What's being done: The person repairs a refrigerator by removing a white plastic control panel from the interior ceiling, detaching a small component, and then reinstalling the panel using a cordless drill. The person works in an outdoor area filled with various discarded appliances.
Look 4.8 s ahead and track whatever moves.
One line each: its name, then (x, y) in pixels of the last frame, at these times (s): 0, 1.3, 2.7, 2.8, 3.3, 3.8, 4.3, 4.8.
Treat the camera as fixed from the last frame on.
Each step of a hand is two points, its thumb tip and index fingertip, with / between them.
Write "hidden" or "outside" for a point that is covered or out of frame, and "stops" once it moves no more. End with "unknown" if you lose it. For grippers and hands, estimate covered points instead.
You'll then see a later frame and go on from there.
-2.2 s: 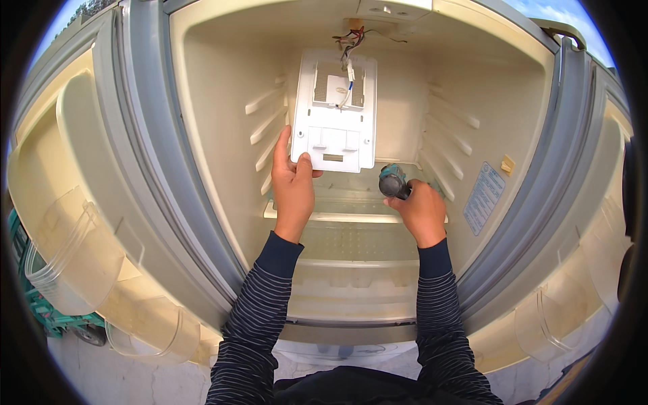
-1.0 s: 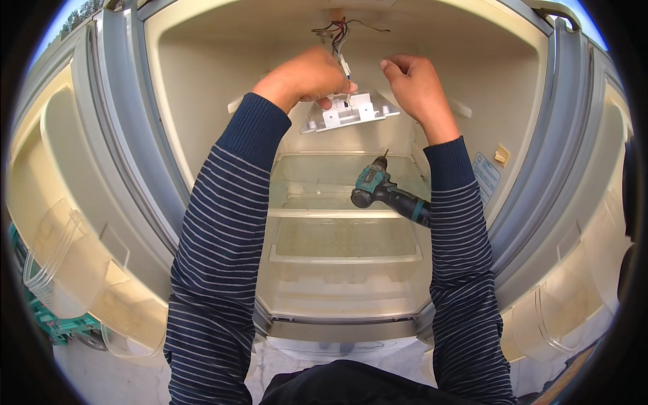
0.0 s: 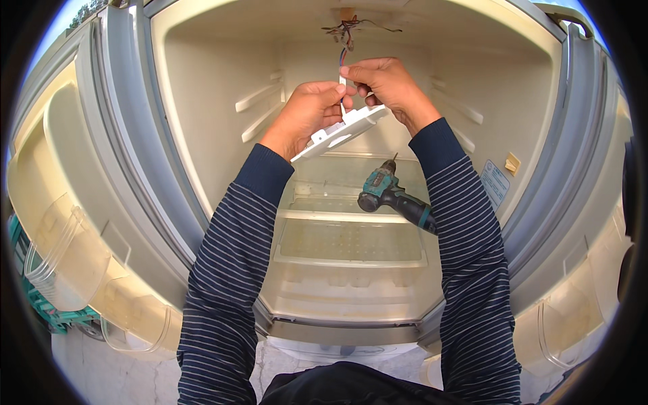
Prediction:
white plastic panel: (340, 134) (342, 206) (354, 342) (351, 352) (351, 394) outside outside (469, 376)
small white wired module: (337, 127) (322, 181) (363, 353) (359, 350) (365, 377) outside (535, 389) (548, 347)
left hand: (344, 86)/(356, 94) (304, 188)/(299, 166) (350, 373)/(343, 347) (347, 363)/(339, 340) (358, 378)/(352, 349) outside/(417, 396) (454, 403)/(451, 397) (468, 363)/(466, 363)
right hand: (343, 68)/(346, 81) (361, 233)/(360, 223) (363, 371)/(376, 352) (372, 368)/(382, 352) (357, 399)/(368, 370) outside (539, 394)/(538, 374) (555, 345)/(548, 334)

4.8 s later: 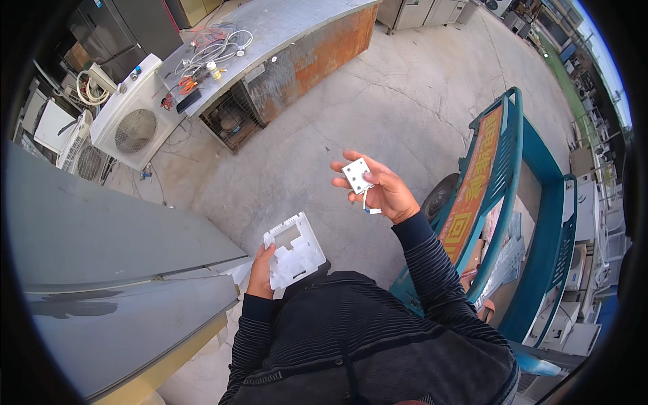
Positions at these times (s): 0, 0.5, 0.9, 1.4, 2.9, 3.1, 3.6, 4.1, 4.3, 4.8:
white plastic panel: (294, 251) (282, 241) (282, 238) (298, 233) (146, 380) (103, 366) hidden hidden hidden hidden
small white wired module: (357, 176) (334, 197) (291, 146) hidden hidden hidden hidden hidden hidden hidden
left hand: (272, 245)/(277, 238) (262, 242)/(262, 237) (266, 244)/(264, 242) (285, 244)/(280, 241) outside/(157, 394) (124, 394)/(113, 379) unknown
right hand: (367, 171)/(344, 154) (325, 182)/(324, 187) (284, 136)/(286, 139) (270, 84)/(275, 88) (169, 371)/(159, 367) (123, 363)/(108, 348) unknown

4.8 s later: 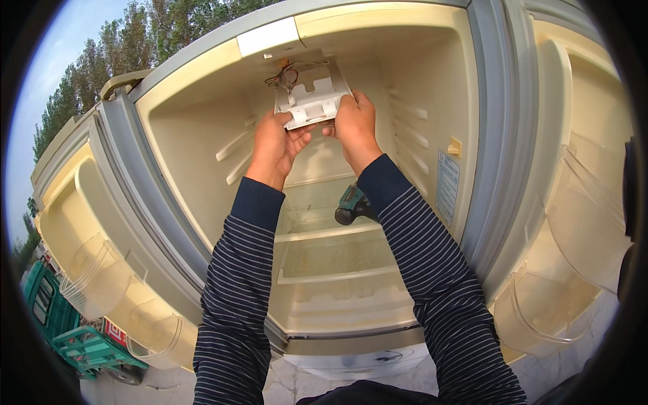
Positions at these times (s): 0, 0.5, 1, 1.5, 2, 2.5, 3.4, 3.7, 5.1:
white plastic panel: (312, 97) (300, 83) (309, 72) (309, 67) (322, 61) (327, 55) hidden hidden hidden
teal cordless drill: (354, 205) (354, 205) (354, 205) (354, 205) (354, 205) (354, 205) (357, 192) (327, 198) (288, 182)
left hand: (287, 113)/(296, 110) (256, 85)/(266, 86) (282, 80)/(271, 72) (279, 85)/(263, 76) (286, 56)/(277, 59) (293, 58)/(288, 74) (290, 55)/(269, 77) (290, 56)/(270, 77) (288, 58)/(278, 76)
right hand: (345, 99)/(342, 93) (339, 73)/(324, 80) (340, 51)/(325, 63) (336, 47)/(319, 59) (338, 47)/(328, 58) (348, 178)/(363, 153) (346, 201)/(341, 197) (319, 197)/(307, 187) (288, 178)/(280, 176)

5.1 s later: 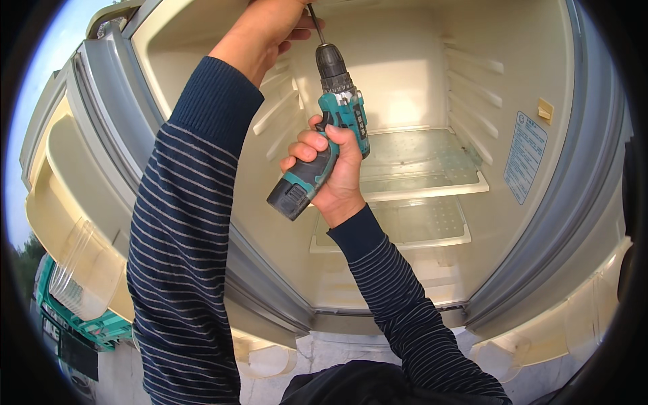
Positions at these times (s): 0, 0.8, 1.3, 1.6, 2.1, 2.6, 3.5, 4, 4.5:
teal cordless drill: (330, 132) (338, 127) (340, 122) (333, 126) (433, 286) (421, 372) (448, 402) (431, 397) (432, 396)
left hand: outside/(319, 2) outside outside/(305, 24) outside/(304, 11) (340, 135)/(330, 142) (352, 150)/(336, 151) (334, 144)/(334, 152) (349, 169)/(346, 171) (351, 164)/(349, 167)
right hand: (332, 125)/(321, 122) (334, 122)/(324, 121) (336, 121)/(325, 120) (333, 120)/(322, 117) (421, 291)/(409, 272) (403, 382)/(397, 380) outside outside/(426, 402) outside/(426, 401)

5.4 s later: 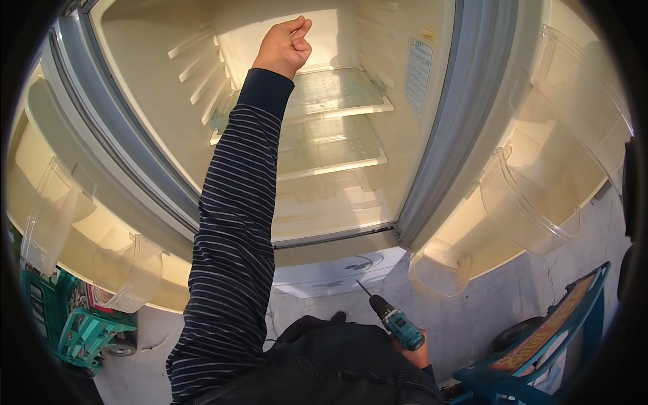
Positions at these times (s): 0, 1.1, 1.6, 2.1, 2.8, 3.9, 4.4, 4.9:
teal cordless drill: (399, 326) (510, 294) (526, 276) (514, 320) (484, 338) (511, 318) (483, 305) (411, 272)
upper fridge door with line pattern: (91, 213) (91, 213) (138, 236) (129, 214) (196, 273) (236, 200) (229, 195) (223, 188)
upper fridge door with flower print: (532, 172) (532, 172) (509, 192) (504, 242) (464, 270) (464, 270) (405, 200) (387, 145)
left hand: (300, 21)/(299, 21) (174, 330)/(176, 323) (114, 268)/(124, 262) (133, 266)/(142, 258) (211, 303)/(223, 313) (293, 178)/(286, 200) (294, 184)/(277, 209) (333, 188)/(285, 205)
right hand: (392, 338)/(395, 334) (503, 293)/(501, 290) (518, 271)/(514, 264) (506, 322)/(502, 310) (474, 346)/(471, 333) (502, 320)/(503, 298) (494, 304)/(493, 274) (386, 258)/(405, 231)

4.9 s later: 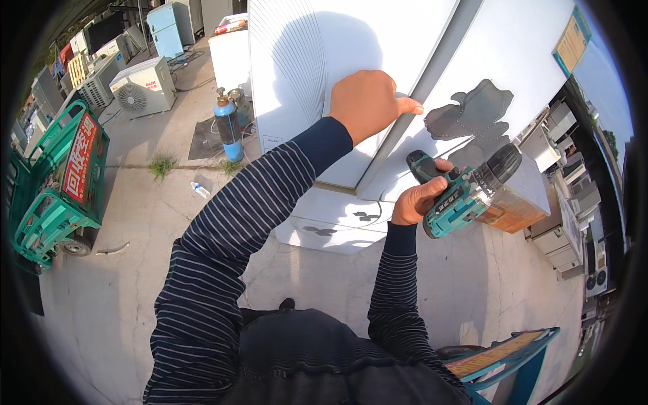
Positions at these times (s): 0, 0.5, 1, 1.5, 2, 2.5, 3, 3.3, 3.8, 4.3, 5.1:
teal cordless drill: (454, 194) (454, 198) (417, 229) (390, 313) (392, 343) (387, 338) (375, 334) (369, 340) (387, 353) (381, 326) (428, 320)
upper fridge door with line pattern: (329, 71) (338, 61) (310, 137) stops
upper fridge door with flower print: (476, 91) (480, 88) (479, 88) (431, 145) stops
small fridge door with gold trim: (339, 210) (339, 210) (339, 210) (339, 210) (337, 205) (343, 228) (339, 226) (328, 199) (334, 202) stops
small white freezer door with flower print: (326, 237) (326, 237) (326, 237) (326, 237) (326, 237) (326, 237) (326, 237) (326, 237) (308, 234) (318, 266) (320, 232)
left hand: (420, 108)/(373, 108) (414, 112)/(376, 111) (403, 97)/(382, 103) (305, 183)/(290, 193) (278, 182)/(268, 178) (279, 248)/(268, 245) (291, 251)/(279, 246) (285, 215)/(270, 212) (290, 214)/(282, 220) (304, 272)/(300, 281) (357, 263)/(360, 263)
right hand: (443, 172)/(454, 163) (441, 175)/(462, 166) (398, 211)/(410, 204) (377, 313)/(378, 317) (378, 345)/(379, 348) (374, 341)/(375, 345) (366, 343)/(371, 346) (364, 351)/(370, 345) (380, 358)/(386, 353) (382, 339)/(383, 333) (421, 326)/(426, 331)

